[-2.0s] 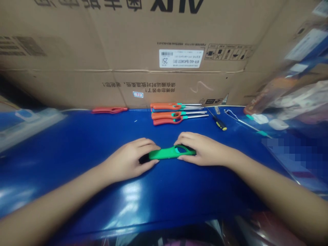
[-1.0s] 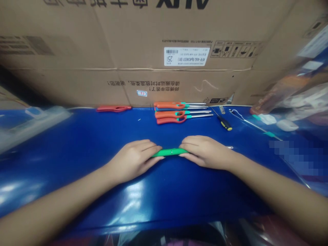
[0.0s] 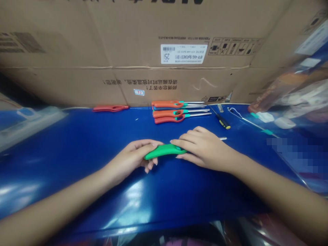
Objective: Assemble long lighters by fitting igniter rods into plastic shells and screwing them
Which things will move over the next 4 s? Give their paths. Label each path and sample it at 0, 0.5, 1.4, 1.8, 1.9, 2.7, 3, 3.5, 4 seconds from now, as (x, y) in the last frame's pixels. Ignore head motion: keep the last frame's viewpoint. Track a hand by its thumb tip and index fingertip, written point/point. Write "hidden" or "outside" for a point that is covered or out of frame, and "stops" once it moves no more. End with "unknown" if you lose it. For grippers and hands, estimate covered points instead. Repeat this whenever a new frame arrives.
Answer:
green long lighter: (171, 150) (172, 162) (170, 145) (167, 139) (167, 140) (166, 150) (168, 151) (171, 146) (174, 147)
left hand: (159, 143)/(165, 147) (166, 173)/(175, 164) (157, 154)/(163, 146) (153, 149)/(159, 140) (154, 150)/(159, 140) (159, 161)/(161, 161) (160, 161)/(165, 156) (158, 154)/(161, 144) (158, 154)/(160, 146)
right hand: (178, 158)/(172, 144) (177, 166)/(176, 165) (185, 148)/(183, 139) (195, 133)/(194, 132) (195, 134)/(193, 133) (189, 146)/(185, 145) (187, 148)/(185, 147) (191, 146)/(189, 144) (219, 121)/(221, 117)

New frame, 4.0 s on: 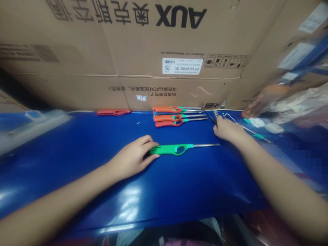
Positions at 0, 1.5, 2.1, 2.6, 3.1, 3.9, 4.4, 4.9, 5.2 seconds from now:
black and yellow screwdriver: (215, 121) (154, 126) (154, 128) (157, 127) (156, 129) (156, 128) (157, 121) (179, 129) (182, 130)
tiny metal screw: hidden hidden hidden hidden hidden hidden (138, 120) (144, 126) (148, 130)
left hand: (159, 155)/(160, 147) (162, 162)/(163, 147) (138, 126)/(138, 125) (136, 126)/(136, 127) (136, 126)/(135, 127) (136, 126)/(136, 128) (135, 126)/(135, 126) (155, 139)/(157, 133) (158, 142)/(158, 138)
right hand: (215, 125)/(217, 122) (158, 127)/(156, 127) (159, 128)/(158, 128) (161, 128)/(159, 128) (158, 129)/(156, 129) (158, 128)/(156, 129) (162, 118)/(163, 122) (187, 123)/(184, 128) (192, 126)/(185, 128)

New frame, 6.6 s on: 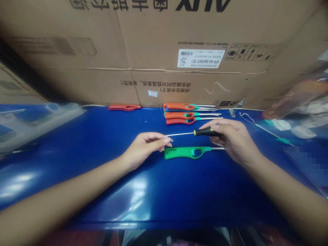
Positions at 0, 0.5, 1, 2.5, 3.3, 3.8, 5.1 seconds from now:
green long lighter: (187, 152) (187, 152) (187, 152) (188, 152) (200, 155) stops
black and yellow screwdriver: (201, 133) (201, 133) (220, 117) (210, 130) (212, 125) (218, 129) (212, 130)
tiny metal screw: (167, 137) (169, 138) (174, 146) (176, 151) (194, 156) stops
left hand: (171, 141)/(171, 141) (171, 143)/(170, 140) (174, 147)/(173, 147) (176, 155)/(176, 156) (196, 167)/(198, 154) (194, 163)/(201, 152) (194, 162)/(201, 154)
right hand: (209, 127)/(202, 130) (209, 127)/(202, 130) (236, 108)/(223, 110) (203, 134)/(217, 112) (201, 140)/(218, 108) (205, 143)/(227, 115) (204, 146)/(218, 115)

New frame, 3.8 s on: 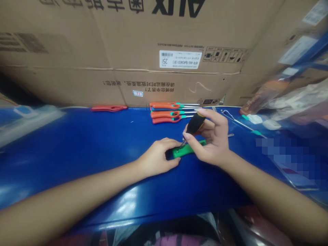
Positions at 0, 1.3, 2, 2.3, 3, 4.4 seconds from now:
right hand: (184, 139)/(199, 111) (183, 142)/(190, 112) (186, 130)/(194, 108) (185, 132)/(194, 110) (191, 128)/(191, 114) (181, 133)/(177, 122)

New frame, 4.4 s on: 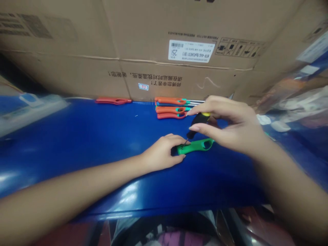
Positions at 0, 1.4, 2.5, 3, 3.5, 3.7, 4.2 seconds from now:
black and yellow screwdriver: (198, 122) (196, 123) (201, 125) (196, 125) (196, 128) (196, 127) (194, 128)
right hand: (191, 129)/(186, 117) (185, 129)/(186, 113) (191, 127)/(188, 115) (201, 122)/(184, 112) (195, 127)/(186, 119) (202, 124)/(183, 117) (195, 125)/(182, 113)

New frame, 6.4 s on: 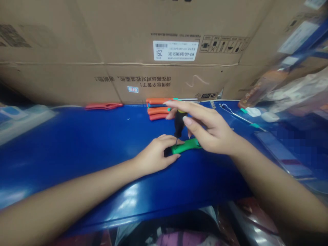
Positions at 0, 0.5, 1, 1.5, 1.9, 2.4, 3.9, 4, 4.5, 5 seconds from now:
black and yellow screwdriver: (179, 124) (181, 128) (187, 128) (183, 132) (184, 126) (179, 124) (181, 130) (180, 132) (183, 128) (180, 126)
right hand: (187, 121)/(166, 109) (183, 127)/(171, 122) (177, 133)/(172, 123) (180, 128)/(168, 121) (182, 127)/(168, 113) (186, 123)/(167, 111) (186, 129)/(166, 121) (181, 133)/(170, 129) (179, 132)/(171, 125) (185, 122)/(165, 112)

